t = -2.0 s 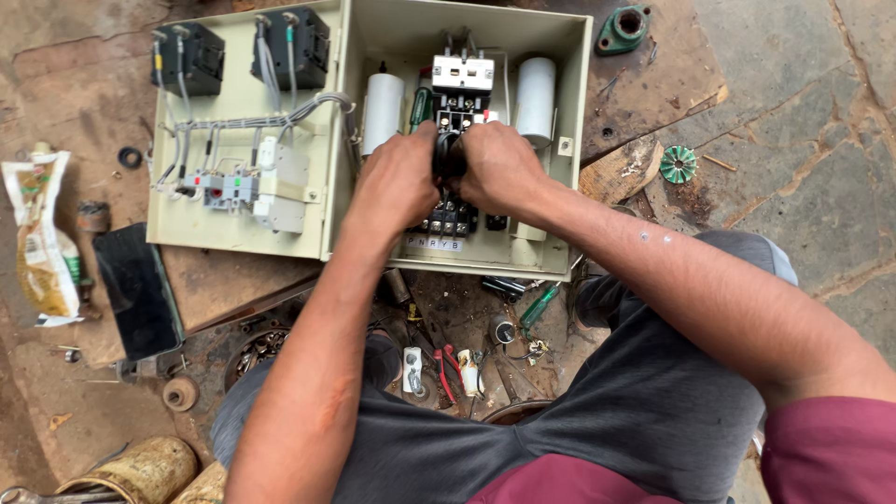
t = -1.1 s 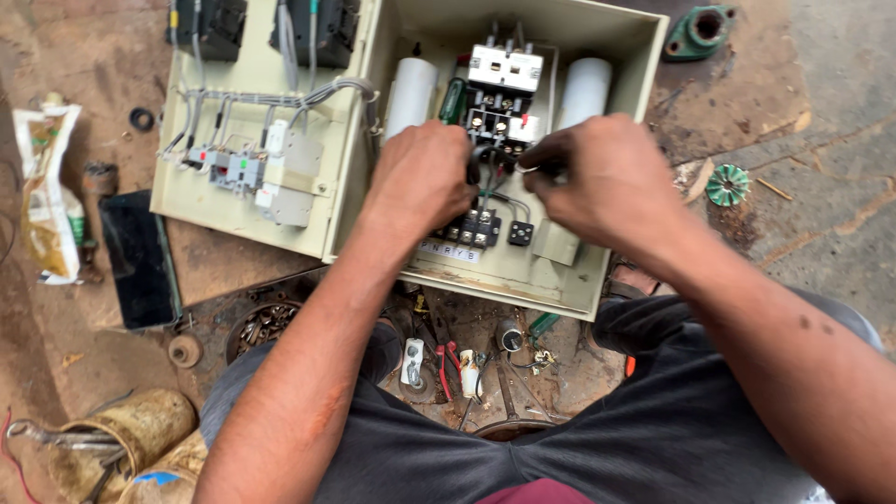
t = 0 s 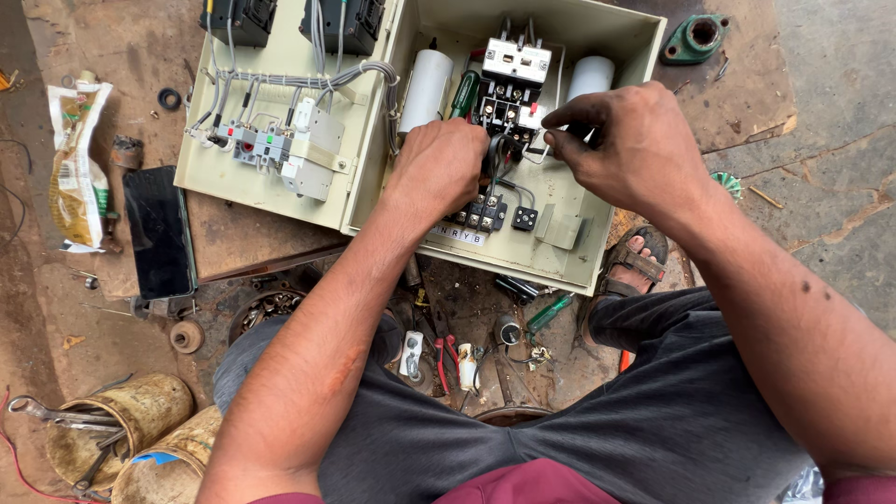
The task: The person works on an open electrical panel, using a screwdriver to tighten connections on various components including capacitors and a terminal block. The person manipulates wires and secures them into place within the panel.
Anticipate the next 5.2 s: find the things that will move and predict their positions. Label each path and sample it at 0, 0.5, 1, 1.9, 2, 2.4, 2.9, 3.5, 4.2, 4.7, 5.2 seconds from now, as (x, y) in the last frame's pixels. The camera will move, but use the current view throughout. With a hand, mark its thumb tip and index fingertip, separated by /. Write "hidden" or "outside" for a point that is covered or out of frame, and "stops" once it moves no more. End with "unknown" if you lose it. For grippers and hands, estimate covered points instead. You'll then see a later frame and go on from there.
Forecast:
bunch of black wires: (496, 158) (495, 156) (493, 149) (494, 146) (495, 140) (493, 140) (492, 141) (491, 137) (499, 148) stops
left hand: (461, 164)/(459, 169) (456, 183)/(460, 177) (450, 181)/(453, 179) (474, 177)/(478, 165) (469, 182)/(474, 167) (479, 173)/(478, 150) (468, 158)/(467, 156) (481, 172)/(471, 158) (454, 144)/(458, 167) (456, 152)/(460, 159) (482, 180)/(459, 164)
right hand: (558, 135)/(554, 123) (538, 163)/(535, 154) (500, 172)/(508, 164) (498, 170)/(514, 157) (510, 170)/(512, 151) (510, 172)/(513, 157) (543, 156)/(569, 159) (567, 147)/(575, 134) (576, 150)/(587, 142) (572, 159)/(585, 140) (578, 161)/(588, 147)

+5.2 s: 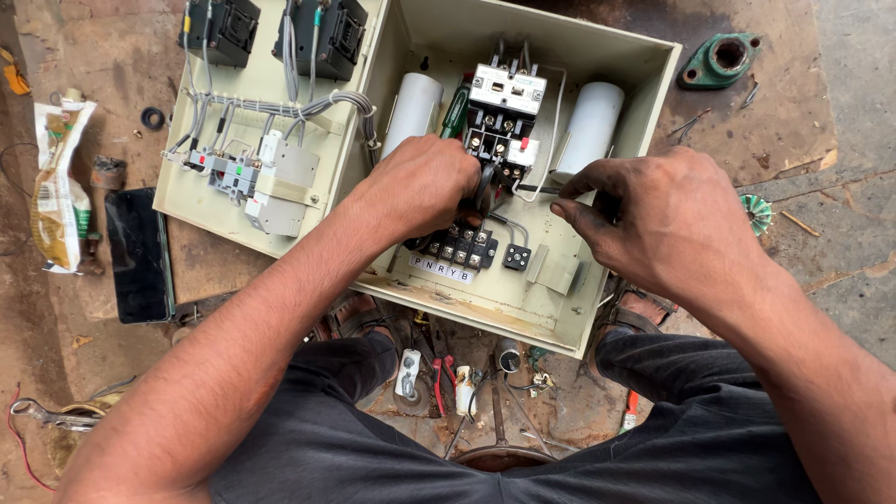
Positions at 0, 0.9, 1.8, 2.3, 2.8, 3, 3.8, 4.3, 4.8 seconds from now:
bunch of black wires: (486, 185) hidden hidden hidden hidden hidden hidden hidden (428, 218)
left hand: (472, 218)/(449, 201) (499, 191)/(502, 189) unknown
right hand: (568, 210)/(580, 193) (487, 225)/(498, 195) (553, 350)/(553, 342) (499, 335)/(508, 317) (617, 428)/(625, 406) outside unknown

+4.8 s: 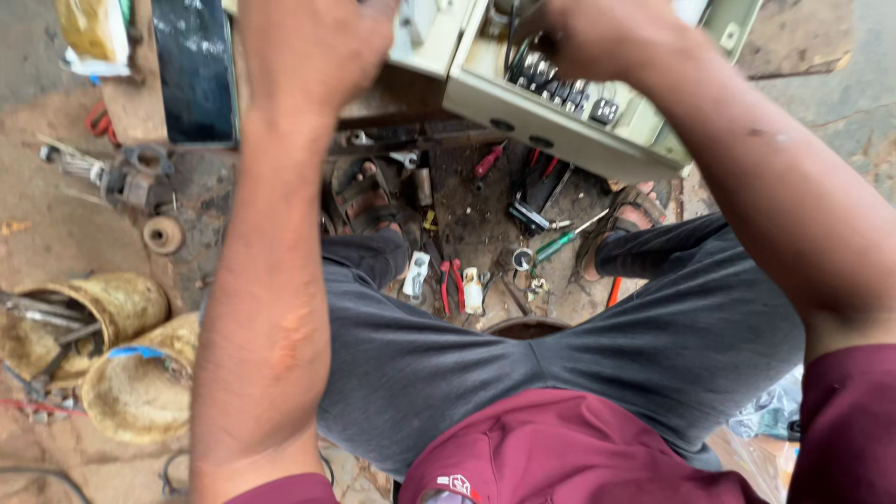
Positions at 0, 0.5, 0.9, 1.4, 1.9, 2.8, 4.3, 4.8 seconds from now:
bunch of black wires: (521, 39) (559, 82) (591, 34) hidden hidden hidden (597, 48) (571, 50)
left hand: outside outside outside (623, 21)/outside (624, 17)/outside (609, 23)/outside outside/(659, 3) outside
right hand: (579, 49)/(534, 30) (539, 45)/(515, 19) (622, 33)/(623, 28) outside outside outside (600, 84)/(607, 60) (575, 57)/(584, 51)

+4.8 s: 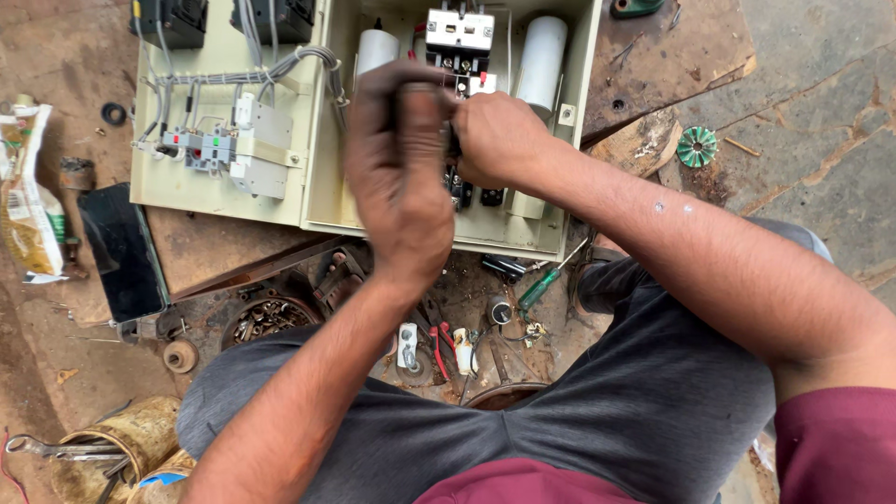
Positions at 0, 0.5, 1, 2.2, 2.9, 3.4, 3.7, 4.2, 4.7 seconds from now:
green-handled screwdriver: hidden hidden hidden (325, 189) (361, 142) (353, 149) (345, 150) (336, 153) (332, 153)
bunch of black wires: (454, 144) (436, 149) (438, 145) hidden hidden hidden hidden hidden hidden
left hand: (422, 127)/(447, 113) (406, 105)/(434, 114) (409, 123)/(438, 137) (373, 185)/(365, 184) (413, 142)/(393, 152) (406, 143)/(384, 159) (399, 142)/(376, 160) (392, 141)/(374, 159) (378, 134)/(364, 160)
right hand: (459, 150)/(467, 141) (453, 152)/(463, 140) (458, 155)/(463, 137) (449, 170)/(431, 159) (455, 150)/(418, 141) (444, 140)/(432, 148) (452, 142)/(441, 147) (451, 138)/(427, 138) (442, 137)/(431, 143)

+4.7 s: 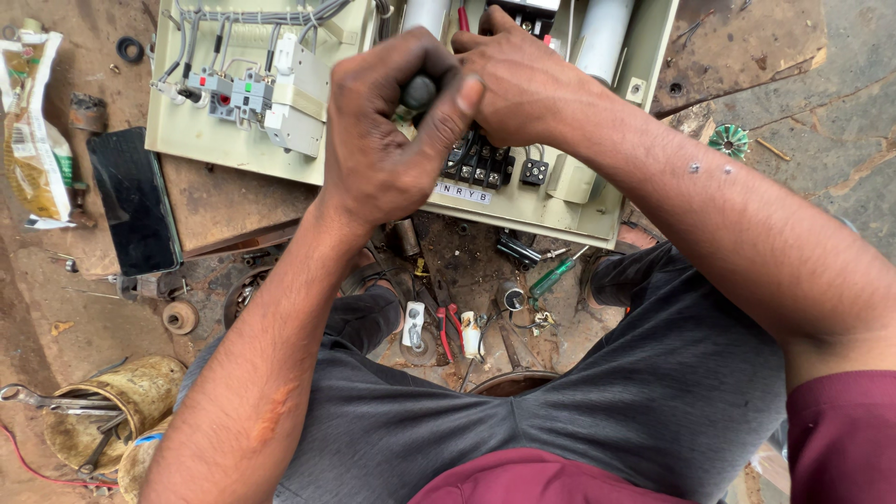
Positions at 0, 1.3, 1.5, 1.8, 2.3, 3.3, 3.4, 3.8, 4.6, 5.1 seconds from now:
green-handled screwdriver: (417, 95) (516, 125) (533, 130) (534, 84) (538, 46) (521, 56) (539, 65) (546, 72) hidden hidden
left hand: (476, 77)/(447, 108) (552, 63)/(517, 123) (552, 57)/(527, 111) (519, 37)/(531, 50) (556, 18)/(551, 20) (524, 49)/(520, 53) (520, 53)/(526, 53) (528, 44)/(546, 41) (509, 40)/(503, 46) (544, 82)/(548, 97)
right hand: (496, 103)/(484, 108) (474, 112)/(460, 109) (467, 112)/(454, 103) (472, 98)/(449, 91) (472, 108)/(456, 107) (482, 116)/(449, 89) (480, 114)/(442, 76) (473, 115)/(449, 92) (453, 110)/(427, 108) (449, 121)/(442, 100)

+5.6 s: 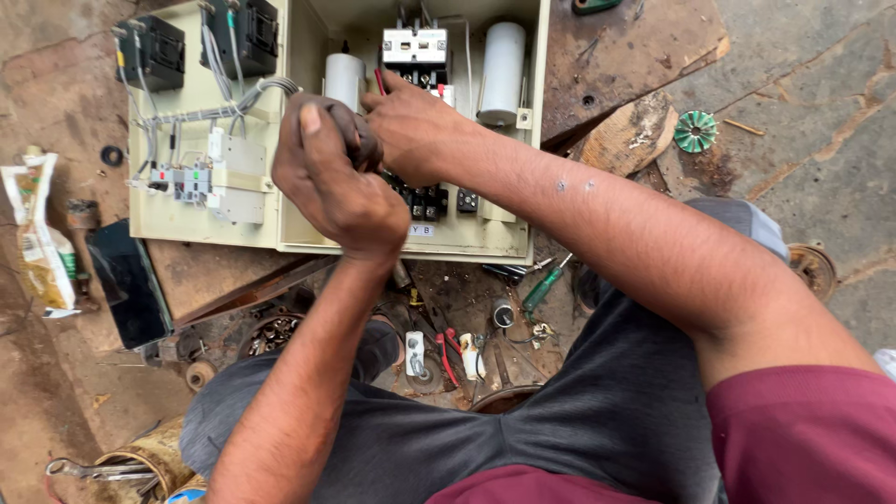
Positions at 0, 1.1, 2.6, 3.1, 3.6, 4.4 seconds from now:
left hand: (339, 131)/(348, 110) (354, 90)/(358, 155) (337, 102)/(374, 124) (371, 62)/(384, 120) (381, 81)/(401, 98) (361, 81)/(395, 115)
right hand: (399, 149)/(384, 155) (392, 185)/(396, 168) (403, 157)/(413, 163) (406, 153)/(411, 152) (419, 152)/(423, 152) (418, 163)/(422, 158)

